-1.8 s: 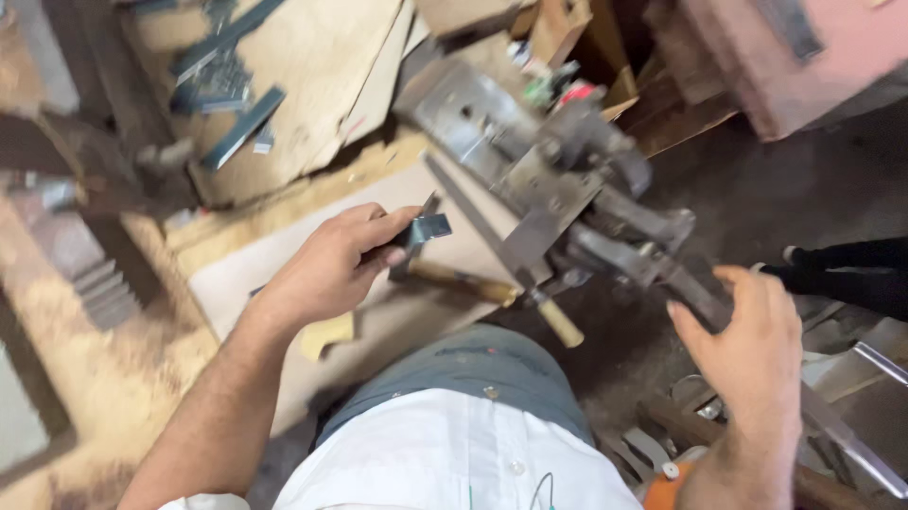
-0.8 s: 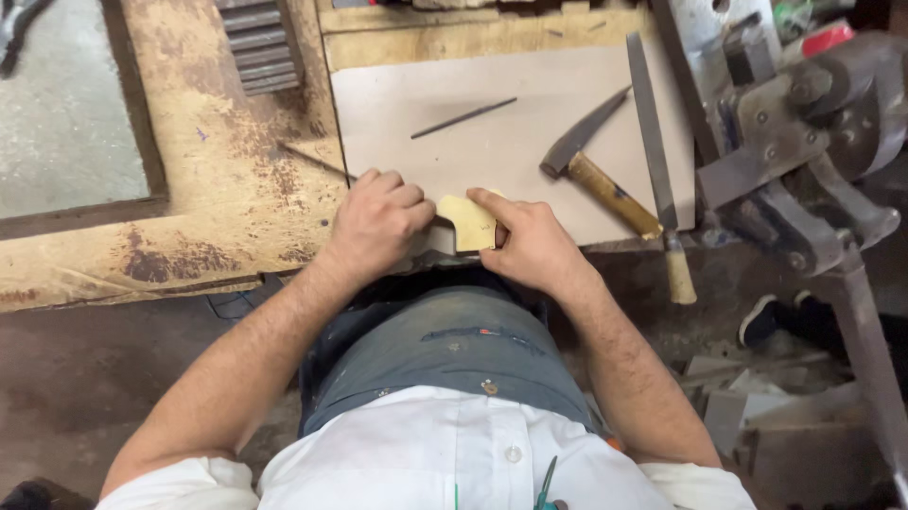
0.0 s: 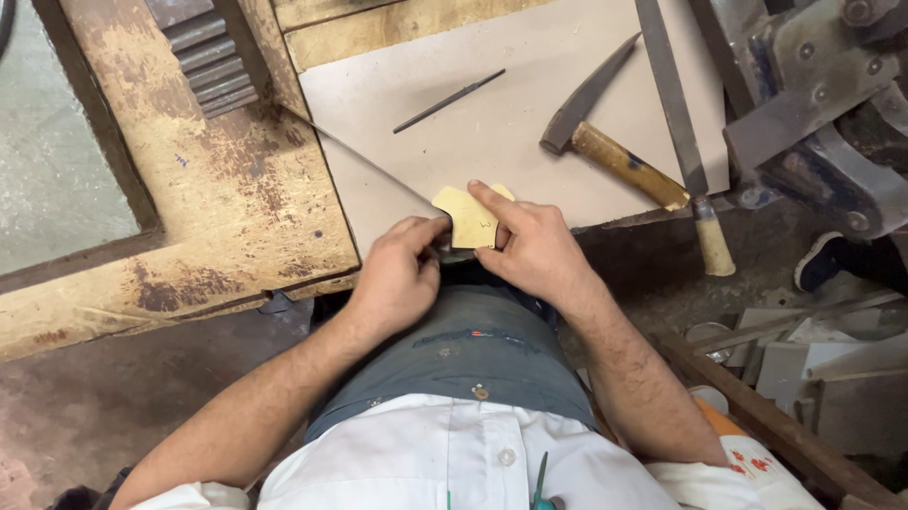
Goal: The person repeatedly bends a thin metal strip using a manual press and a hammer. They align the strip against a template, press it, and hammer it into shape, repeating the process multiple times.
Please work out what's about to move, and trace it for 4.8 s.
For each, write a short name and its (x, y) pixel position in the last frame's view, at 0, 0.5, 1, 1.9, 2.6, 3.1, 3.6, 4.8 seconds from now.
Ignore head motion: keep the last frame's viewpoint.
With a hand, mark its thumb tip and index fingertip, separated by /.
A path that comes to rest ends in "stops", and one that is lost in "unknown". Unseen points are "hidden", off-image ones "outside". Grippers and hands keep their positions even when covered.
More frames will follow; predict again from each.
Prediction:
thin blue steel strip: (375, 169) (383, 162) (594, 34) outside outside outside outside (505, 182)
yellow wooden template: (470, 217) (471, 225) (401, 190) stops
left hand: (430, 261)/(448, 224) (450, 246)/(444, 232) (512, 164)/(517, 150) outside outside outside outside (475, 273)/(479, 235)
right hand: (486, 252)/(474, 179) (474, 270)/(481, 187) (809, 278)/outside (888, 380)/outside (863, 357)/(871, 357) (860, 366)/(878, 357) (857, 360)/(873, 355) (479, 247)/(483, 232)

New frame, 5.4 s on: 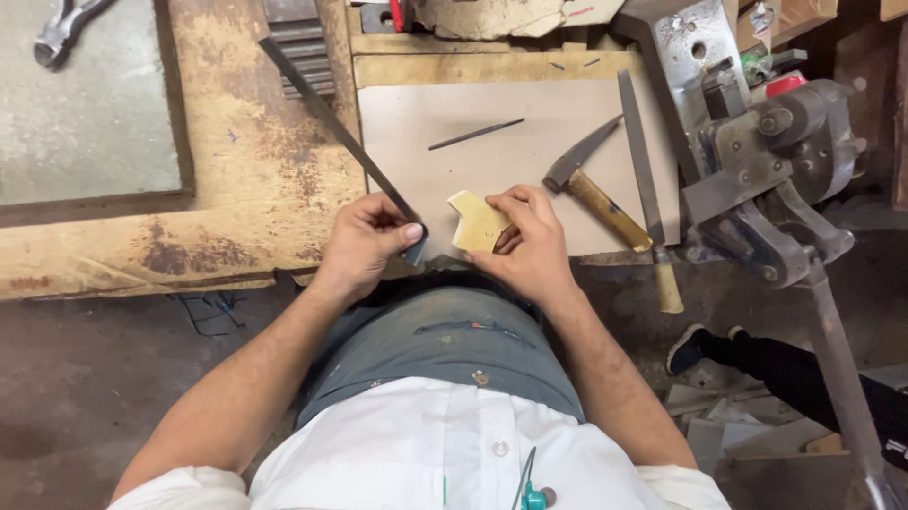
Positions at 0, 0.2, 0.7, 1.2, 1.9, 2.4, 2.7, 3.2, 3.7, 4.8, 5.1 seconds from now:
thin blue steel strip: (352, 150) (356, 154) (422, 155) (421, 146) (423, 227) (468, 254) (493, 266) (680, 243) (732, 287) (732, 281) (739, 288)
yellow wooden template: (478, 224) (476, 231) (492, 229) (490, 232) (384, 157) stops
wooden-handled hammer: (592, 195) (592, 195) (592, 195) (592, 195) (592, 195) (592, 195) (579, 215) (656, 344) (797, 408) (813, 336) (839, 354)
left hand: (420, 229)/(412, 221) (443, 224)/(435, 213) (472, 215)/(471, 206) (473, 221)/(474, 208) (479, 205)/(491, 189) (523, 221)/(526, 219) (528, 245)/(538, 233) (657, 261)/(673, 246) (717, 293)/(709, 285) (712, 288)/(705, 277) (723, 294)/(707, 284)
right hand: (468, 257)/(486, 201) (463, 272)/(487, 208) (481, 255)/(514, 200) (483, 257)/(514, 201) (507, 212)/(507, 212) (580, 224)/(599, 194) (574, 238)/(590, 218) (624, 359)/(652, 339) (747, 409)/(814, 405) (767, 372)/(834, 336) (784, 377)/(860, 353)

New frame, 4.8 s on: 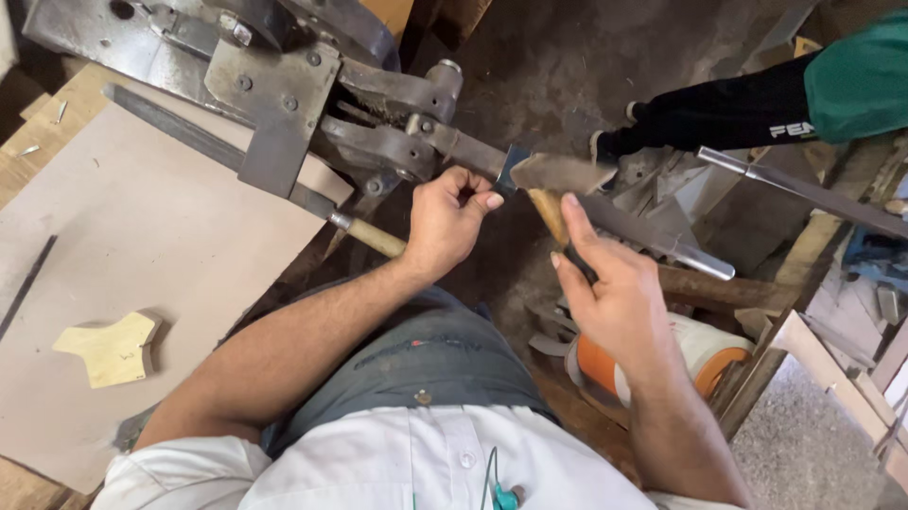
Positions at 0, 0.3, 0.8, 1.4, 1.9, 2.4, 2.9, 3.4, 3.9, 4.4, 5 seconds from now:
thin blue steel strip: (505, 178) (510, 184) (487, 250) (490, 264) (490, 269) (488, 279) (192, 323) (167, 445) (118, 439) (121, 434) (113, 451)
yellow wooden template: (112, 348) (112, 348) (112, 348) (112, 348) (112, 348) (112, 348) (112, 348) (112, 348) (270, 360) (258, 390) (267, 410)
wooden-handled hammer: (552, 217) (581, 215) (580, 213) (577, 205) (565, 215) (554, 214) (404, 320) (280, 301) (283, 273) stops
left hand: (495, 198)/(484, 194) (502, 201)/(486, 201) (512, 201)/(508, 197) (521, 195)/(513, 203) (520, 194)/(512, 203) (517, 202)/(510, 211) (194, 327)/(188, 284) (148, 467)/(162, 433) (185, 420)/(165, 408) (229, 429)/(236, 409) (254, 417)/(248, 407)
right hand: (559, 262)/(573, 196) (573, 257)/(602, 192) (572, 252)/(601, 191) (573, 251)/(597, 183) (570, 267)/(587, 201) (562, 268)/(572, 199) (424, 350)/(418, 293) (326, 319)/(294, 279) (287, 396)/(225, 354) (274, 429)/(216, 385) (283, 450)/(223, 411)

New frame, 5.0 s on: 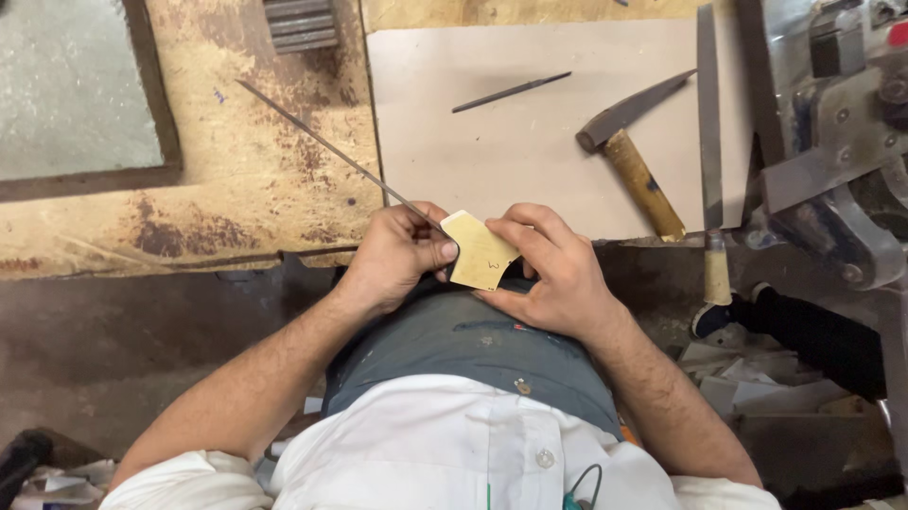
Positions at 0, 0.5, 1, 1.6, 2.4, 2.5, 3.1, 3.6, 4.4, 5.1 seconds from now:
thin blue steel strip: (355, 166) (412, 136) (471, 110) (441, 139) (274, 48) (273, 59) (233, 41) (236, 44) (435, 146) (485, 94)
yellow wooden template: (480, 251) (528, 236) (550, 227) (528, 252) (528, 252) (528, 252) (528, 252) (528, 252) (528, 252) (539, 197)
wooden-handled hammer: (633, 169) (633, 169) (633, 169) (633, 169) (494, 251) (428, 248) (311, 190) (311, 179) (589, 172) (630, 138)
left hand: (457, 244)/(457, 232) (506, 228)/(506, 217) (530, 211)/(523, 213) (440, 250)/(432, 241) (316, 165)/(312, 178) (313, 169)/(306, 184) (289, 177)/(282, 191) (292, 186)/(289, 195) (427, 260)/(436, 244) (517, 185)/(520, 191)
right hand: (481, 293)/(491, 225) (526, 277)/(544, 209) (542, 265)/(575, 202) (529, 247)/(566, 192) (488, 282)/(495, 222) (434, 278)/(422, 223) (347, 228)/(281, 175) (350, 229)/(281, 165) (587, 211)/(606, 167) (533, 222)/(565, 162)

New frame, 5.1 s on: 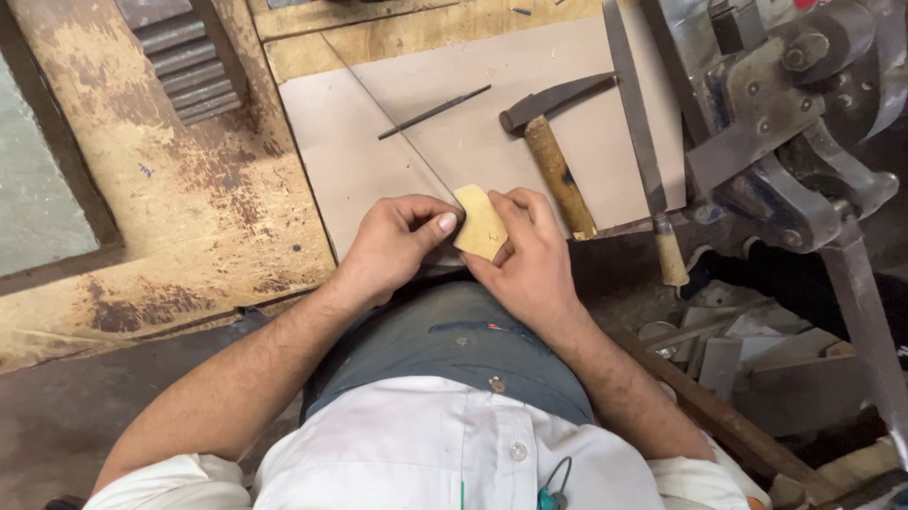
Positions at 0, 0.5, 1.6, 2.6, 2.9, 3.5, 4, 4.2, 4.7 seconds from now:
thin blue steel strip: (403, 136) (379, 153) (384, 196) (394, 231) (392, 231) (394, 231) (478, 191) (547, 102) outside
yellow wooden template: (481, 224) (477, 246) (529, 260) (532, 248) (528, 244) (532, 238) (537, 227) stops
long steel press lever: (875, 347) (875, 347) (875, 347) (875, 347) (875, 347) (875, 347) (875, 347) (875, 347) (838, 427)
left hand: (451, 220)/(458, 224) (460, 235)/(459, 221) (498, 252)/(493, 244) (451, 261)/(479, 245) (438, 257)/(475, 243) (434, 253)/(468, 237) (451, 202)/(486, 189) (544, 109)/(579, 90) (629, 6)/outside
right hand: (469, 258)/(490, 195) (469, 281)/(486, 216) (506, 260)/(537, 234) (510, 258)/(526, 224) (505, 253)/(520, 222) (501, 246)/(513, 215) (670, 264)/(719, 247) (756, 335)/(865, 321) (778, 380)/(795, 382)

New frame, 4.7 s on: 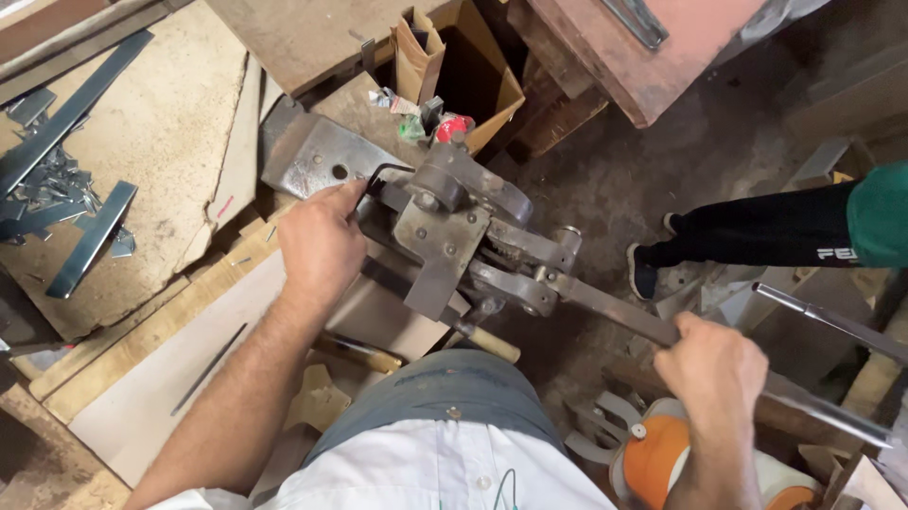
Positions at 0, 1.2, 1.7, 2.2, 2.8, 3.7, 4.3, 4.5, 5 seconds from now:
thin blue steel strip: (357, 201) (357, 195) (361, 190) (360, 194) (335, 208) (280, 352) (324, 329) (323, 328) (330, 303)
yellow wooden template: (318, 399) (318, 399) (318, 399) (318, 399) (318, 399) (351, 403) (354, 396) (352, 391) (354, 384)
long steel press lever: (717, 354) (708, 377) (711, 377) (711, 377) (705, 375) (587, 363) stops
left hand: (345, 214)/(363, 182) (352, 211)/(361, 188) (360, 211)/(364, 186) (334, 214)/(357, 186) (327, 200)/(353, 182) (308, 409)/(317, 411) (359, 390)/(363, 388) (358, 385)/(357, 387) (368, 378)/(362, 373)
right hand: (658, 346)/(673, 338) (652, 371)/(657, 354) (650, 374)/(658, 361) (660, 375)/(654, 359) (635, 365)/(638, 346) (404, 385)/(363, 366) (388, 416)/(367, 365) (384, 415)/(368, 362) (387, 412)/(371, 356)

